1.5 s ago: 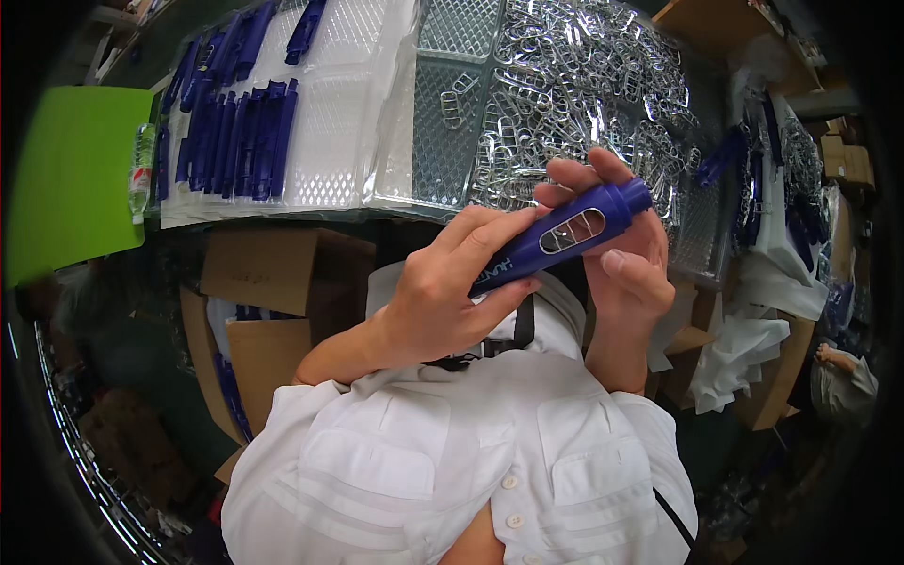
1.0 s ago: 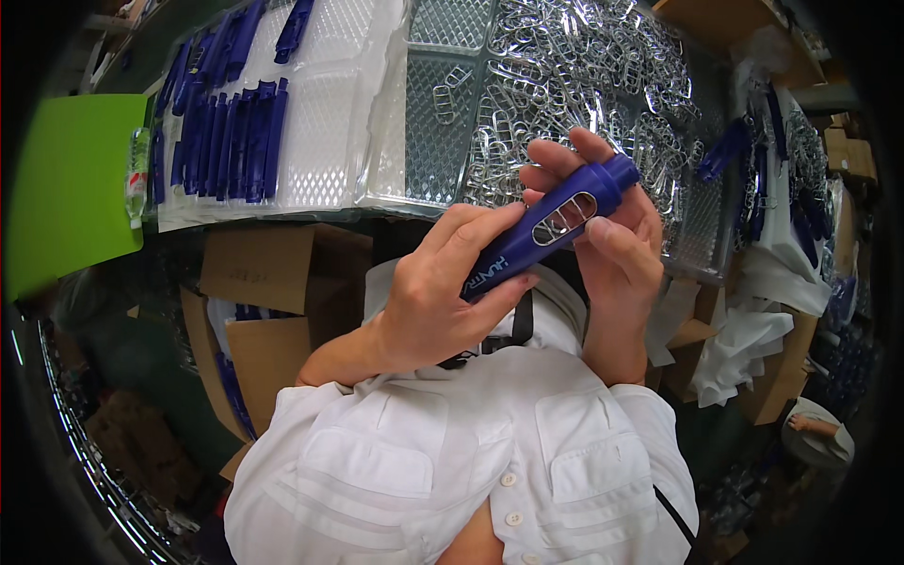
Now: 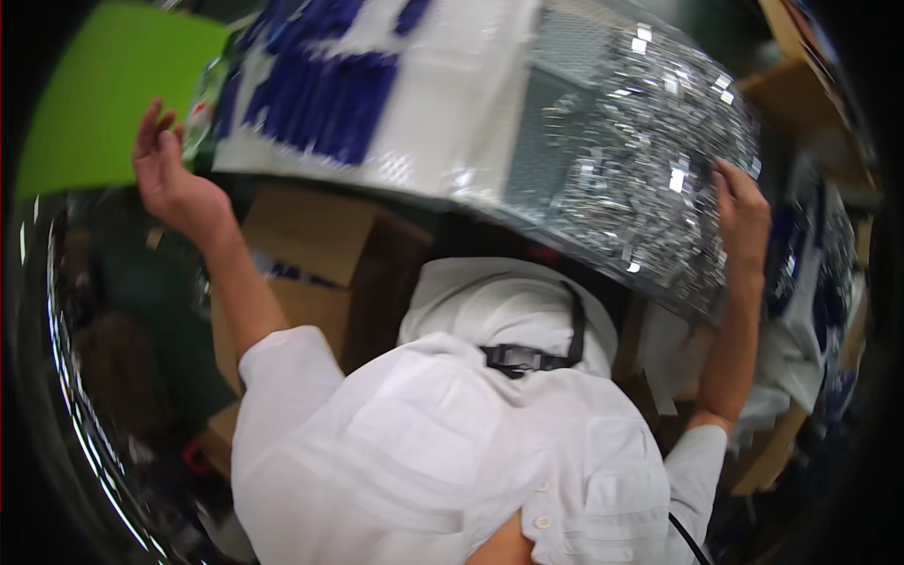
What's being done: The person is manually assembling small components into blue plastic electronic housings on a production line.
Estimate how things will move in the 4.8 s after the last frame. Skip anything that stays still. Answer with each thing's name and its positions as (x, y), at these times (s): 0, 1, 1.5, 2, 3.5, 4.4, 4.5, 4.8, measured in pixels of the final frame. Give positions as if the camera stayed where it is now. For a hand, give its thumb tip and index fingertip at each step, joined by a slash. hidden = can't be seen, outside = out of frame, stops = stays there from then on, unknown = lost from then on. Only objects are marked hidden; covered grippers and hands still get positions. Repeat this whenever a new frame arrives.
blue plastic housing: hidden (292, 278) (201, 270) (613, 270) (638, 264) (616, 260) (615, 260) (612, 245)
chrome trim insert: hidden hidden (691, 219) (686, 292) (651, 285) (664, 273) (663, 272) (666, 252)
left hand: (164, 134)/(157, 109) (285, 308)/(274, 299) (201, 284)/(213, 257) (637, 304)/(661, 286) (631, 285)/(620, 290) (624, 308)/(650, 247) (623, 308)/(649, 246) (629, 288)/(647, 226)
right hand: (716, 171)/(717, 157) (749, 187)/(752, 164) (710, 216)/(714, 199) (707, 289)/(724, 283) (658, 279)/(666, 260) (703, 276)/(692, 212) (701, 272)/(689, 210) (701, 252)/(693, 197)

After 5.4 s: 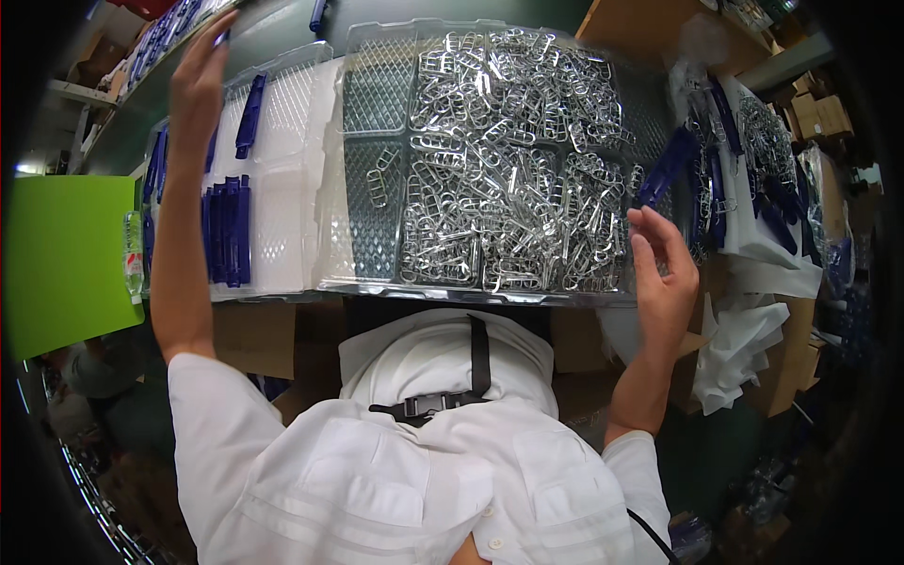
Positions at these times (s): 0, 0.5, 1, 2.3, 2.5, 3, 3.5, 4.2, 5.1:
blue plastic housing: (220, 38) hidden hidden (166, 84) stops
blue plastic housing: hidden hidden (255, 401) (535, 246) (523, 262) (430, 291) (436, 293) (455, 297) (469, 295)
chrome trim insert: hidden hidden hidden (574, 307) (548, 297) (537, 302) (483, 288) (452, 304) (463, 301)
left hand: (221, 41)/(231, 15) (262, 420)/(263, 419) (265, 416)/(250, 411) (549, 300)/(554, 265) (520, 292)/(517, 265) (419, 318)/(444, 264) (403, 306)/(448, 265) (434, 322)/(464, 286) (450, 320)/(468, 312)
right hand: (644, 236)/(650, 208) (605, 178)/(597, 163) (619, 144)/(618, 138) (581, 323)/(592, 305) (546, 311)/(551, 282) (537, 296)/(544, 270) (508, 280)/(515, 257) (475, 287)/(475, 276) (473, 287)/(475, 251)

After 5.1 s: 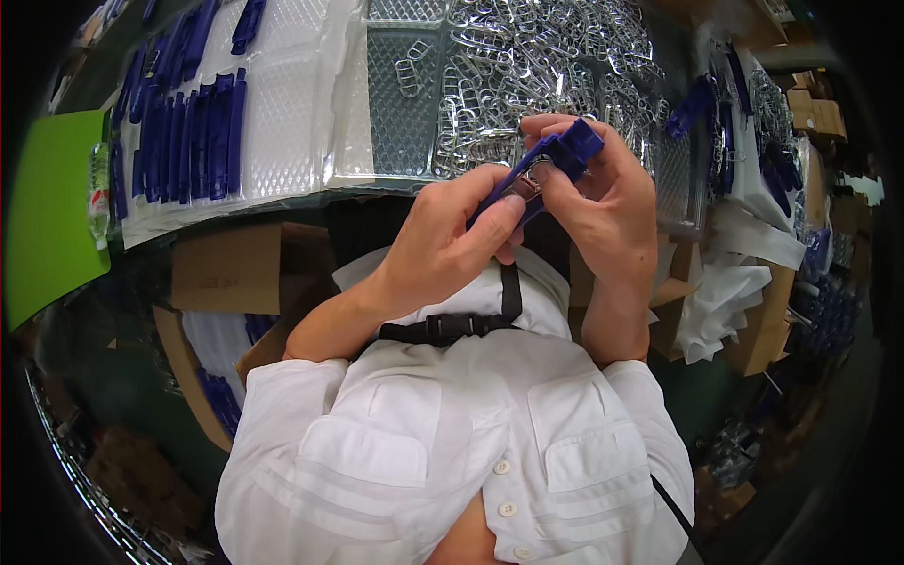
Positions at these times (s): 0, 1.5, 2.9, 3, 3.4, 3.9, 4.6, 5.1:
blue plastic housing: (534, 177) outside hidden hidden hidden hidden hidden hidden
blue plastic housing: hidden hidden (262, 336) (239, 346) (173, 272) (557, 228) (537, 212) (556, 208)
chrome trim insert: (527, 184) outside hidden hidden hidden hidden hidden hidden
chrome trim insert: hidden hidden (678, 100) (641, 101) (572, 136) (579, 216) (535, 213) (555, 213)
left hand: (513, 203)/(526, 198) outside (268, 345)/(254, 341) (244, 357)/(231, 355) (146, 283)/(187, 217) (525, 206)/(562, 203) (527, 228)/(542, 219) (538, 227)/(542, 237)
right hand: (539, 169)/(546, 129) (625, 160)/(623, 127) (697, 99)/(688, 85) (658, 98)/(643, 79) (598, 117)/(586, 102) (604, 204)/(618, 193) (563, 193)/(578, 188) (572, 192)/(563, 159)

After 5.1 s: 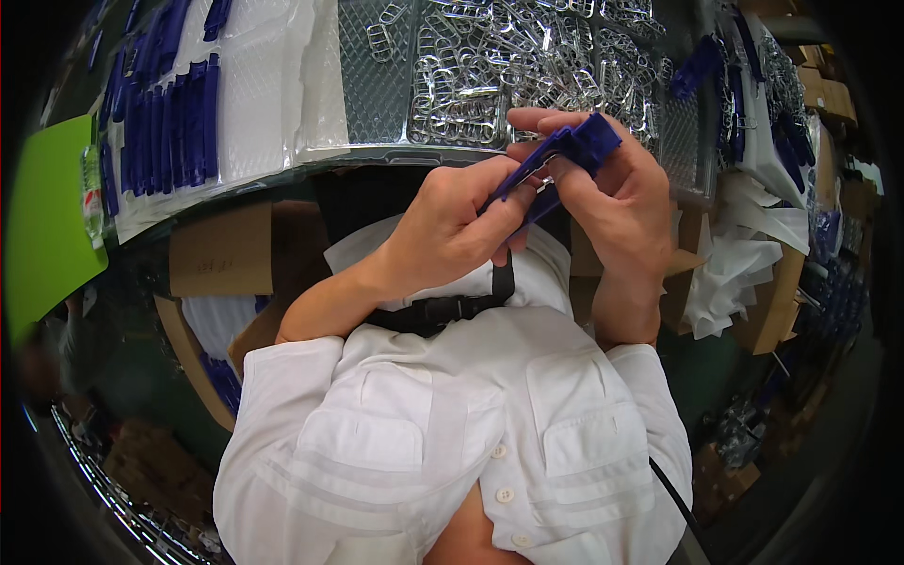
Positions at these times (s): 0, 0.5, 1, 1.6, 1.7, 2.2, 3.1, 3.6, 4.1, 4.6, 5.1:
blue plastic housing: (542, 172) (551, 173) (547, 160) (528, 131) (526, 136) (493, 160) (507, 162) (512, 152) (491, 155) (348, 153) (331, 164)
chrome trim insert: (542, 178) (545, 175) (541, 162) (531, 133) (531, 142) (543, 131) (501, 166) (506, 157) (426, 136) (350, 123) (330, 136)
handful of chrome inserts: hidden hidden hidden hidden hidden hidden hidden hidden hidden (566, 61) (551, 37)
left hand: (524, 194)/(530, 205) (526, 187)/(531, 179) (522, 173)/(524, 165) (519, 160)/(524, 152) (520, 160)/(526, 155) (485, 180)/(513, 139) (483, 184)/(508, 136) (496, 173)/(506, 150) (480, 168)/(488, 168) (345, 135)/(374, 110) (326, 146)/(349, 120)
right hand: (560, 154)/(547, 117) (560, 159)/(550, 126) (547, 154)/(544, 124) (540, 146)/(550, 117) (532, 149)/(543, 125) (575, 116)/(580, 109) (527, 140)/(541, 137) (542, 127)/(577, 93) (495, 151)/(519, 121) (532, 86)/(560, 4) (570, 53)/(566, 3)

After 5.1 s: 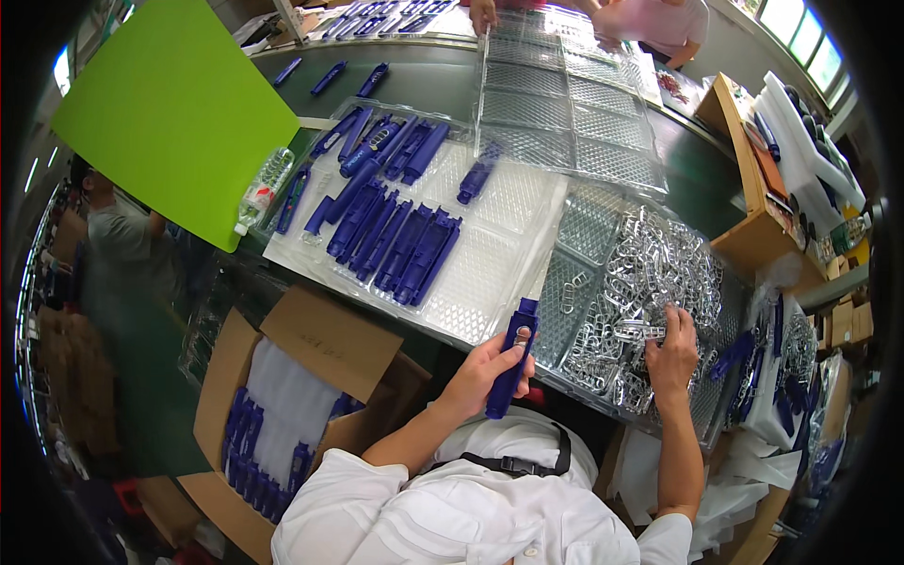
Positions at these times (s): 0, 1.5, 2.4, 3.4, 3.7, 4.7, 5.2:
blue plastic housing: (511, 357) (486, 358) (485, 353) (495, 349) (510, 358) (507, 365) (486, 356)
chrome trim insert: (520, 340) (494, 343) (491, 340) (502, 335) (517, 344) (513, 352) (491, 342)
handful of chrome inserts: (653, 325) (606, 155) (606, 155) (606, 155) (606, 155) hidden hidden
handful of chrome inserts: hidden (664, 270) (690, 272) (601, 129) (601, 129) hidden hidden
handful of chrome inserts: hidden hidden hidden hidden hidden (631, 246) (678, 229)
left hand: (519, 347)/(532, 336) (479, 366)/(504, 340) (481, 362)/(502, 335) (477, 338)/(514, 327) (494, 345)/(526, 335) (493, 354)/(521, 350) (467, 346)/(499, 338)
right hand: (658, 338)/(671, 306) (648, 277)/(665, 249) (685, 271)/(688, 264) (693, 269)/(696, 256) (642, 302)/(668, 274) (620, 256)/(629, 223) (670, 227)/(671, 220)

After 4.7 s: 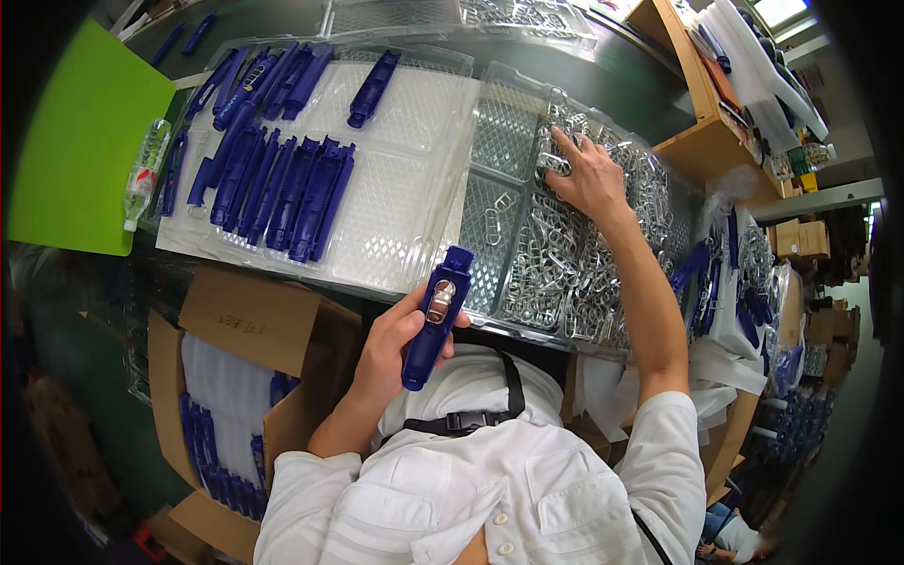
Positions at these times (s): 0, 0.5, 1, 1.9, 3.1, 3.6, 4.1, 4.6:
blue plastic housing: (436, 318) (409, 313) (383, 303) (517, 349) (605, 329) (464, 31) outside outside
chrome trim insert: (441, 301) (411, 294) (382, 284) (518, 346) (616, 325) (474, 15) outside outside
handful of chrome inserts: (562, 155) (618, 136) (532, 22) hidden hidden hidden hidden hidden
left hand: (417, 310)/(449, 295) (383, 308)/(421, 286) (356, 301)/(390, 265) (506, 370)/(504, 342) (585, 366)/(590, 309) (434, 74)/(434, 69) outside outside
right hand: (551, 168)/(559, 130) (609, 134)/(609, 126) (527, 8)/outside (641, 282)/(646, 258) (652, 308)/(637, 276) (653, 342)/(655, 308) (675, 300)/(673, 283) (678, 271)/(675, 261)

